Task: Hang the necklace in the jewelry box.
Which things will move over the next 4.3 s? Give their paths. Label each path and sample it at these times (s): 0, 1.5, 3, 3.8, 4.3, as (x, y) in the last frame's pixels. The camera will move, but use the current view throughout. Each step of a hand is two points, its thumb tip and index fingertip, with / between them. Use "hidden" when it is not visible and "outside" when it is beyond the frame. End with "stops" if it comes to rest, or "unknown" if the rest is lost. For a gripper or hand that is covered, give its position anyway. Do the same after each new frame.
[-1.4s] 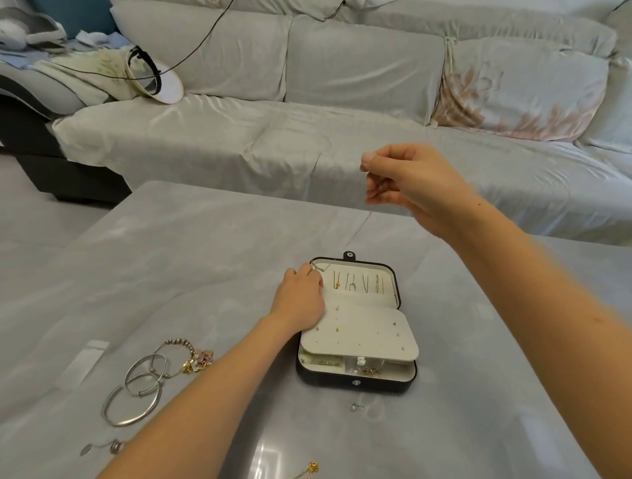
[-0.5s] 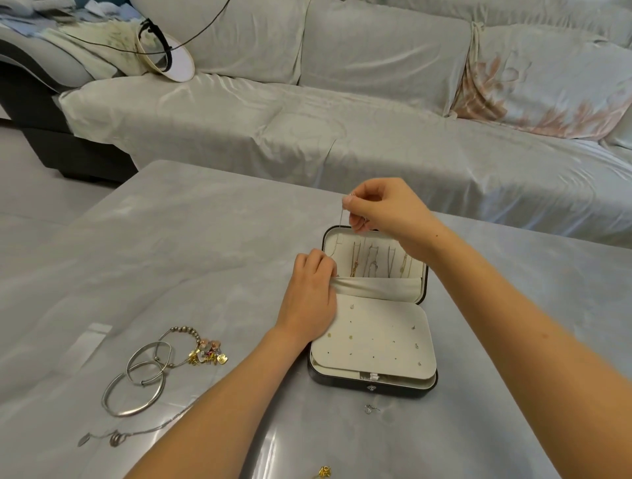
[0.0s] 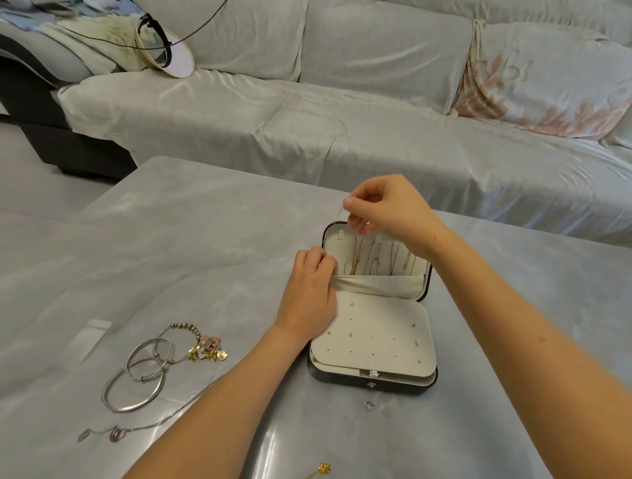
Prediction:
thin silver necklace: (337, 242) (339, 259) (337, 250) (342, 255) (336, 252)
right hand: (347, 199)/(346, 209) (341, 234)/(347, 216) (358, 232)/(357, 234) (364, 239)/(356, 237) (340, 233)/(344, 233)

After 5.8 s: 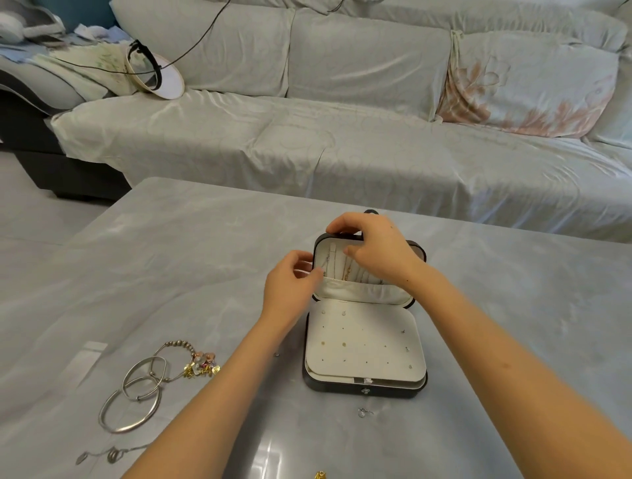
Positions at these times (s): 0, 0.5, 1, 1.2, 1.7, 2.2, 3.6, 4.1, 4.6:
thin silver necklace: (330, 262) (329, 265) (323, 267) (323, 267) (318, 275) (319, 275) (320, 265) (315, 284) (315, 284)
left hand: (319, 265)/(316, 256) (320, 259)/(316, 267) (320, 258)/(318, 266) (317, 284)/(313, 278) (312, 303)/(300, 293) (313, 287)/(308, 285) (304, 276)/(326, 277) (305, 294)/(313, 290) (217, 352)/(217, 356)
right hand: (349, 245)/(326, 228) (339, 248)/(326, 236) (320, 294)/(332, 289) (320, 302)/(327, 298) (316, 294)/(324, 295) (333, 292)/(326, 275) (334, 294)/(335, 285) (339, 286)/(329, 281) (321, 293)/(315, 294)

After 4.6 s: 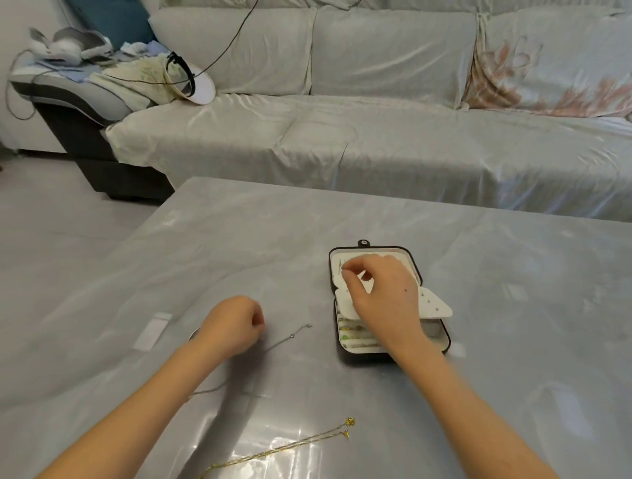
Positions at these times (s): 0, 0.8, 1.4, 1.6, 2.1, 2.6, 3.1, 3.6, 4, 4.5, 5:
silver pendant necklace: (263, 351) (262, 351) (280, 333) (296, 327) (370, 218) (406, 217) (424, 212) (462, 218) (448, 205) (440, 214) (425, 236)
left hand: (260, 321)/(260, 325) (254, 342)/(255, 344) (278, 323)/(279, 331) (286, 292)/(289, 302) (344, 241)/(351, 251) (383, 254)/(389, 263) (388, 265)/(397, 256) (399, 270)/(390, 267) (398, 278)/(399, 275) (402, 277)/(403, 275) (407, 278)/(403, 275)
right hand: (347, 268)/(342, 270) (293, 342)/(295, 343) (309, 299)/(305, 312) (328, 272)/(323, 279) (415, 157)/(410, 132) (418, 152)/(413, 133) (446, 157)/(443, 143) (468, 161)/(464, 149) (467, 148)/(465, 135) (451, 162)/(447, 151) (433, 206)/(422, 199)

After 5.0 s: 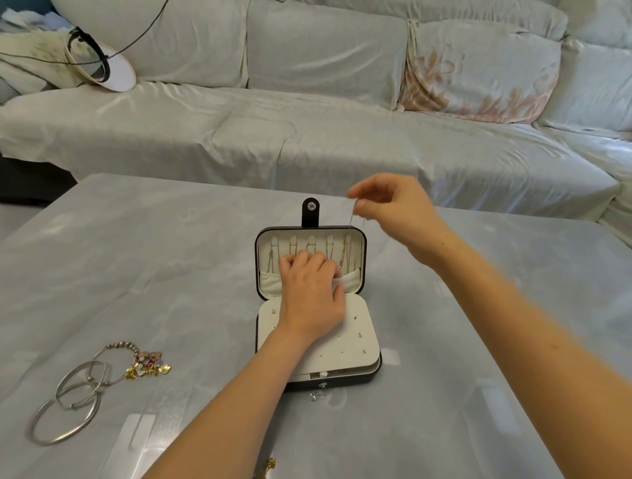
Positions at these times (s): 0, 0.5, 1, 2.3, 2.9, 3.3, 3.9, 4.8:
black jewelry box with cream lining: (315, 306) (316, 306) (316, 306) (315, 314) (314, 319) stops
silver pendant necklace: (352, 237) (342, 253) (346, 251) (342, 267) stops
gold necklace: (269, 468) (269, 468) (269, 468) (269, 468) (269, 468) (233, 470) (261, 447) (279, 427)
left hand: (338, 284)/(334, 281) (340, 282)/(334, 282) (338, 288)/(335, 284) (345, 281)/(336, 268) (173, 319)/(174, 326) outside (245, 471)/(247, 469) (270, 354)/(269, 379)
right hand: (359, 204)/(347, 196) (351, 231)/(344, 236) (351, 225)/(358, 222) (361, 263)/(350, 247) (231, 332)/(224, 332) (258, 433)/(266, 426) (256, 452)/(260, 460) (371, 397)/(352, 419)

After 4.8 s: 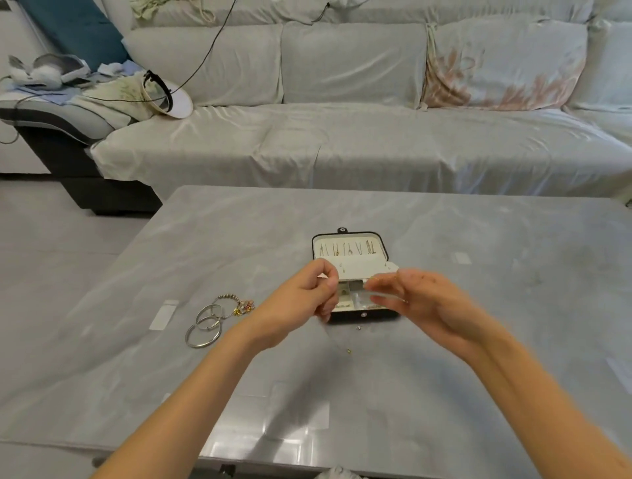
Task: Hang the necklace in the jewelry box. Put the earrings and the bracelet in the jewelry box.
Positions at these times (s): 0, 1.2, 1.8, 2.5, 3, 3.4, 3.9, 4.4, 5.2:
gold necklace: (338, 331) (376, 182) (361, 187) (346, 229) (344, 234) (347, 236) (348, 242) stops
small silver earring: (359, 327) (359, 327) (359, 327) (359, 327) (359, 327) (359, 327) (359, 327) (359, 328) (392, 317)
left hand: (334, 277)/(335, 287) (335, 252)/(335, 253) (340, 255)/(343, 254) (335, 259)/(344, 255) (333, 258)/(343, 255) (334, 257)/(343, 254) (336, 258)/(339, 253) (319, 254)/(335, 252) (336, 256)/(341, 254)
right hand: (388, 273)/(381, 294) (379, 129)/(370, 140) (365, 133)/(357, 140) (347, 209)/(344, 217) (344, 220)/(352, 226) (352, 214)/(353, 208) (363, 256)/(364, 258) (361, 325)/(360, 333) (395, 316)/(393, 317)

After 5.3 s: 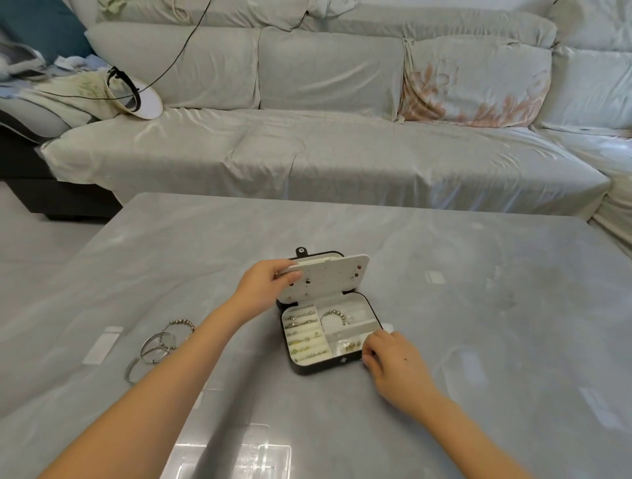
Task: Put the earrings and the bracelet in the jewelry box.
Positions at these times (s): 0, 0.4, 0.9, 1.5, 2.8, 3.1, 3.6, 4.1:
black jewelry box with cream lining: (327, 310) (327, 365) stops
small silver earring: (364, 351) (370, 411) (326, 315) (321, 298) (322, 302) (324, 303) (324, 298) (320, 294)
left hand: (299, 272)/(304, 277) (296, 303)/(299, 311) (306, 287)/(313, 289) (314, 292)/(316, 295) (318, 293)/(321, 294) (320, 290)/(321, 293) (307, 282)/(312, 278) (307, 284)/(313, 281)
right hand: (368, 354)/(366, 359) (368, 402)/(373, 416) (333, 314)/(325, 317) (332, 300)/(332, 310) (322, 297)/(319, 298) stops

